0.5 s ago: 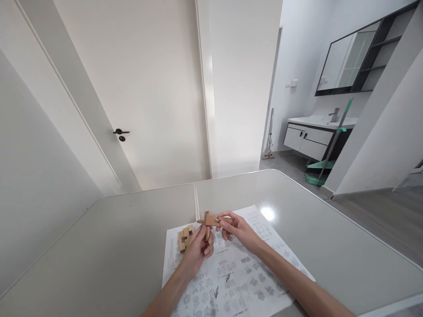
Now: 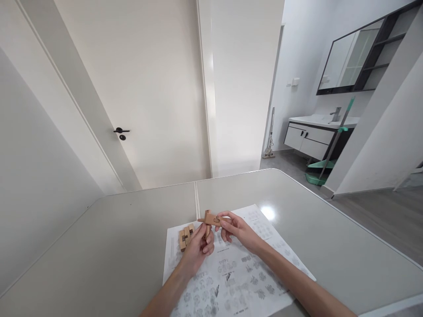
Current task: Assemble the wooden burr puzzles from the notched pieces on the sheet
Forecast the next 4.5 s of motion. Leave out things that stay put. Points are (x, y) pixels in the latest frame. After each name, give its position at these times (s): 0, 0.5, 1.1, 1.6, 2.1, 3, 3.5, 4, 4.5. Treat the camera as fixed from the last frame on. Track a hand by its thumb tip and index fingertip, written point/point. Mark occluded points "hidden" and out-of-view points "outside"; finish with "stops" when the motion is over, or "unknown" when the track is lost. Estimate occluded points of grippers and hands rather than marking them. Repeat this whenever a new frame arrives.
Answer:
cross-shaped wooden puzzle assembly: (209, 222) (213, 222) (215, 222) (215, 222) (224, 208) (243, 204) stops
bunch of three notched wooden blocks: (186, 237) (186, 237) (186, 237) (186, 237) (186, 237) (189, 235) (191, 238) (202, 248) (204, 248)
left hand: (207, 223)/(210, 233) (212, 228)/(216, 234) (213, 229)/(211, 238) (212, 229)/(211, 238) (206, 224)/(213, 239) (195, 244)/(192, 222) (199, 245)/(196, 226) (211, 267)/(208, 234) (204, 265)/(202, 242)
right hand: (223, 221)/(218, 220) (222, 220)/(219, 220) (221, 222)/(223, 224) (222, 224)/(222, 226) (228, 211)/(230, 216) (243, 201)/(242, 204) (229, 210)/(232, 216) (211, 251)/(211, 238) (210, 265)/(206, 239)

